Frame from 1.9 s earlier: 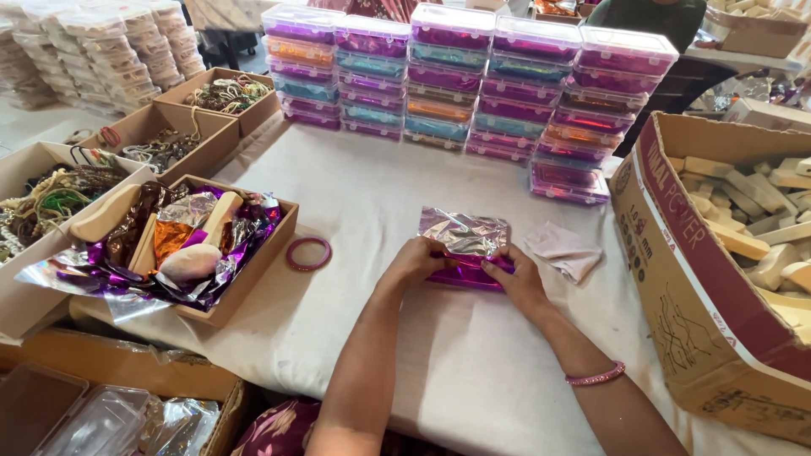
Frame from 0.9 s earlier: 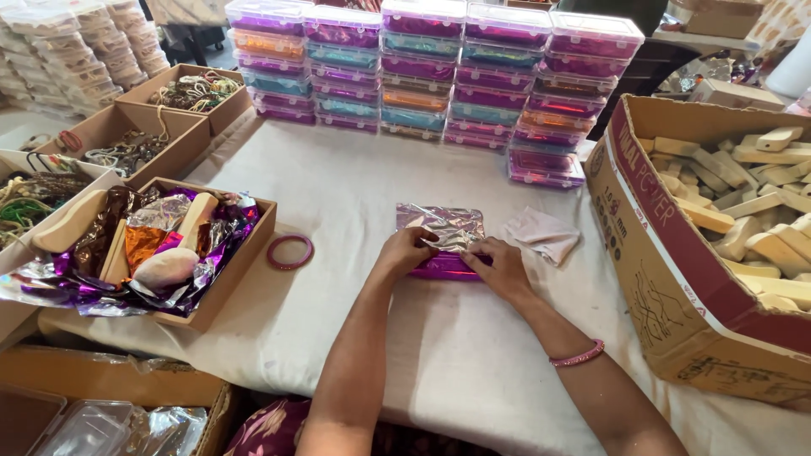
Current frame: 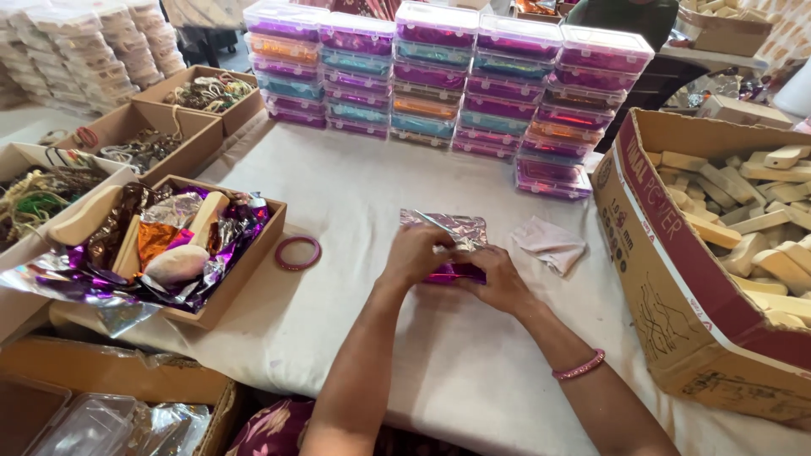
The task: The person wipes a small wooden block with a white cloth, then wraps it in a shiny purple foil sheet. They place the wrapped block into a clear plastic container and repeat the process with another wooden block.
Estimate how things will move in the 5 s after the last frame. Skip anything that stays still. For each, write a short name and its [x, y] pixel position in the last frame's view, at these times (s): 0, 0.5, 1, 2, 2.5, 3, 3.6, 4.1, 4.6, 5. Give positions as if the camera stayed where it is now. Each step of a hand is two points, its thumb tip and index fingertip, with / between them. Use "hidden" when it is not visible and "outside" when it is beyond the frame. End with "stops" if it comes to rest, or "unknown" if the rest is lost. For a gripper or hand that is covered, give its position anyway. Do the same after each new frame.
shiny purple foil sheet: [445, 250] [452, 248] [452, 249] [458, 247] [461, 251] [459, 255] [464, 263] [461, 266] [466, 260] [470, 258]
left hand: [449, 252]/[448, 238] [446, 295]/[455, 262] [445, 288]/[452, 267] [455, 274]/[455, 256] [452, 271]/[455, 251] [447, 265]/[442, 253] [463, 270]/[455, 263] [457, 263]/[454, 259] [458, 264]/[454, 251] [462, 252]/[456, 240]
right hand: [458, 283]/[456, 263] [466, 277]/[472, 257] [491, 220]/[472, 229] [478, 282]/[472, 260] [480, 275]/[477, 255] [477, 286]/[478, 256] [486, 265]/[484, 258] [465, 290]/[470, 267] [476, 264]/[477, 254] [479, 244]/[473, 250]

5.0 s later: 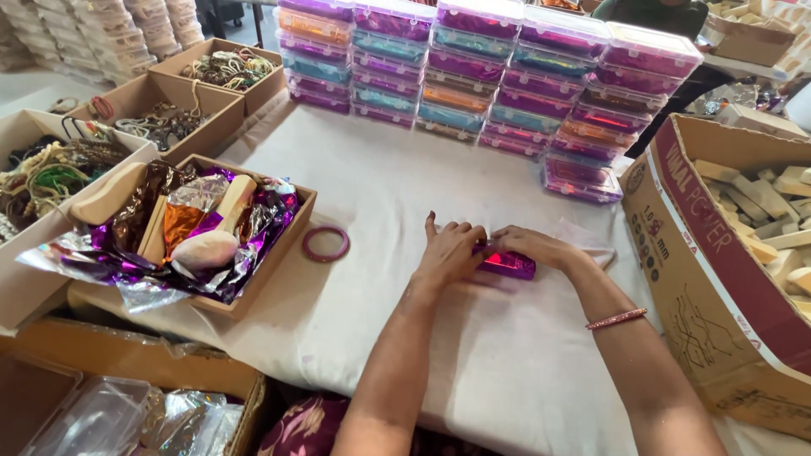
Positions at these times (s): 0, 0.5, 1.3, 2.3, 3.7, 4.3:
shiny purple foil sheet: [494, 260] [497, 263] [485, 258] [486, 259] [489, 262] [486, 231]
left hand: [488, 253]/[482, 240] [490, 258]/[487, 248] [486, 261]/[484, 236] [475, 252]/[478, 247] [480, 266]/[482, 253] [16, 416]/[18, 404]
right hand: [504, 245]/[495, 250] [501, 247]/[499, 248] [503, 269]/[500, 269] [503, 258]/[498, 251] [509, 268]/[497, 251] [511, 240]/[507, 231]

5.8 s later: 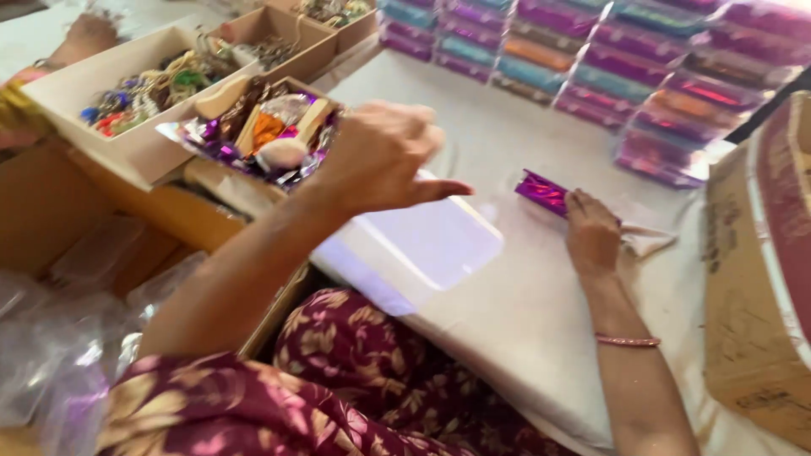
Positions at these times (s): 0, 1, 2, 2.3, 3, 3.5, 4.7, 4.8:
shiny purple foil sheet: [555, 198] [594, 171] [525, 211] [525, 210] [533, 205] stops
clear plastic container: [412, 241] [529, 210] [534, 197] stops
left hand: [465, 197]/[415, 153] [490, 233]/[494, 231] [523, 215]/[522, 205] [509, 202]/[514, 202] [503, 182]/[498, 156] [497, 193]/[495, 190] [493, 200]/[493, 199] [494, 200]/[494, 200]
right hand: [575, 208]/[571, 194] [602, 200]/[615, 177] [536, 220]/[529, 205] [535, 220]/[544, 210] [614, 194]/[605, 193] [552, 211]/[566, 207] [553, 222]/[565, 214] [555, 220]/[568, 210]

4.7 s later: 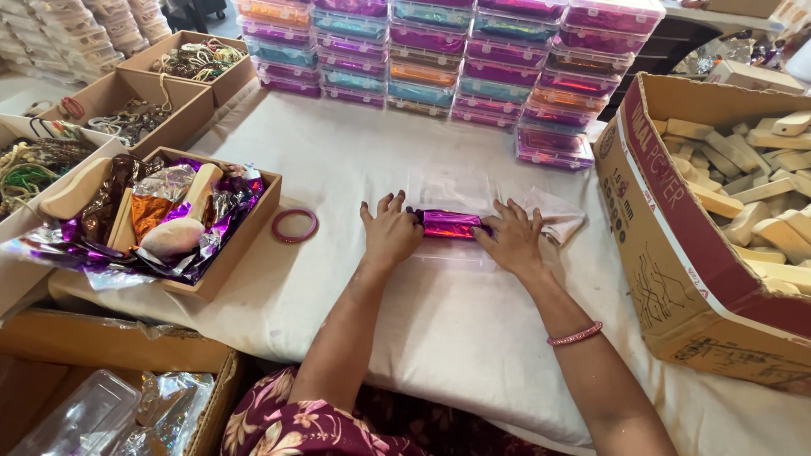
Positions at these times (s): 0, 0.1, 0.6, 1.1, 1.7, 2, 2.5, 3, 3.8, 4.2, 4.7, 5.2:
shiny purple foil sheet: [450, 224] [451, 224] [455, 226] [453, 230] [452, 209] [456, 177] [448, 179] stops
clear plastic container: [452, 222] [452, 222] [455, 222] [457, 227] [451, 220] [454, 190] [446, 187] stops
white cloth: [559, 217] [559, 217] [559, 217] [559, 217] [559, 217] [559, 217] [559, 217] [559, 217] [559, 217] [559, 217] [468, 199] [446, 204]
small wooden blocks: hidden hidden hidden hidden hidden hidden hidden hidden [510, 181] [457, 231] [438, 218] [434, 229]
left hand: [413, 228]/[413, 227] [414, 228]/[414, 227] [417, 226]/[416, 221] [388, 189]/[396, 182] [432, 210]/[419, 192] [431, 219]/[421, 201] [430, 234]/[424, 222] [429, 234]/[423, 222] [469, 206]/[471, 202] [444, 210]/[449, 204] [419, 201]/[421, 185] [406, 193]/[451, 195]
right hand: [475, 233]/[483, 223] [476, 230]/[485, 218] [472, 233]/[503, 192] [539, 197]/[519, 192] [460, 241]/[460, 215] [456, 216]/[461, 177] [717, 167]/[726, 158] [713, 176]/[731, 155] [498, 205]/[531, 155] [479, 210]/[494, 188] [463, 226]/[466, 221] [442, 243]/[440, 224]

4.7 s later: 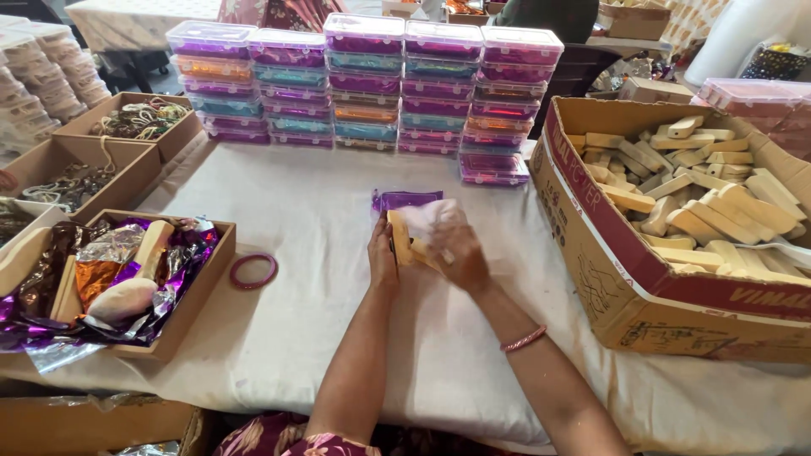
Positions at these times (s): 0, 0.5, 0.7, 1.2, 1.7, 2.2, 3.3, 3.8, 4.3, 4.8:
white cloth: [428, 220] [406, 229] [400, 250] [404, 238] [407, 235] [411, 233] [424, 218] [417, 220] [412, 231] [424, 220]
small wooden blocks: [405, 241] [403, 251] [411, 230] [415, 236] [417, 243] [409, 259] [413, 250] [409, 250] [417, 230] [416, 247]
left hand: [385, 227]/[386, 211] [372, 221]/[414, 218] [364, 222]/[407, 213] [374, 223]/[410, 214] [377, 223]/[414, 215] [378, 226]/[419, 224] [381, 223]/[418, 220] [381, 223]/[417, 215] [386, 221]/[414, 212] [411, 226]/[421, 217]
right hand: [428, 246]/[431, 240] [411, 263]/[407, 246] [395, 280]/[398, 267] [404, 275]/[401, 260] [412, 265]/[398, 253] [413, 261]/[403, 248] [420, 248]/[420, 225] [415, 250]/[415, 229] [412, 258]/[409, 235] [438, 244]/[425, 223]

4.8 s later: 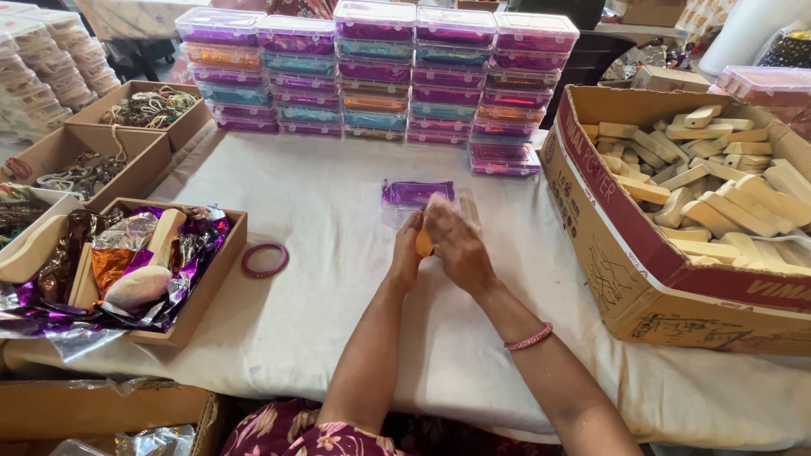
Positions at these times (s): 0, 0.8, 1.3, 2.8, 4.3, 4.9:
white cloth: [438, 208] [423, 215] [443, 228] [427, 234] hidden hidden
small wooden blocks: [426, 237] [424, 220] [426, 224] [419, 237] [407, 246] [401, 250]
left hand: [420, 216]/[430, 207] [402, 213]/[425, 213] [419, 216]/[432, 214] [406, 214]/[420, 207] [397, 232]/[405, 230] [392, 233]/[404, 225]
right hand: [448, 234]/[435, 213] [411, 257]/[402, 233] [449, 221]/[453, 196] [421, 251]/[411, 232] [799, 153]/outside [625, 219]/[620, 215]

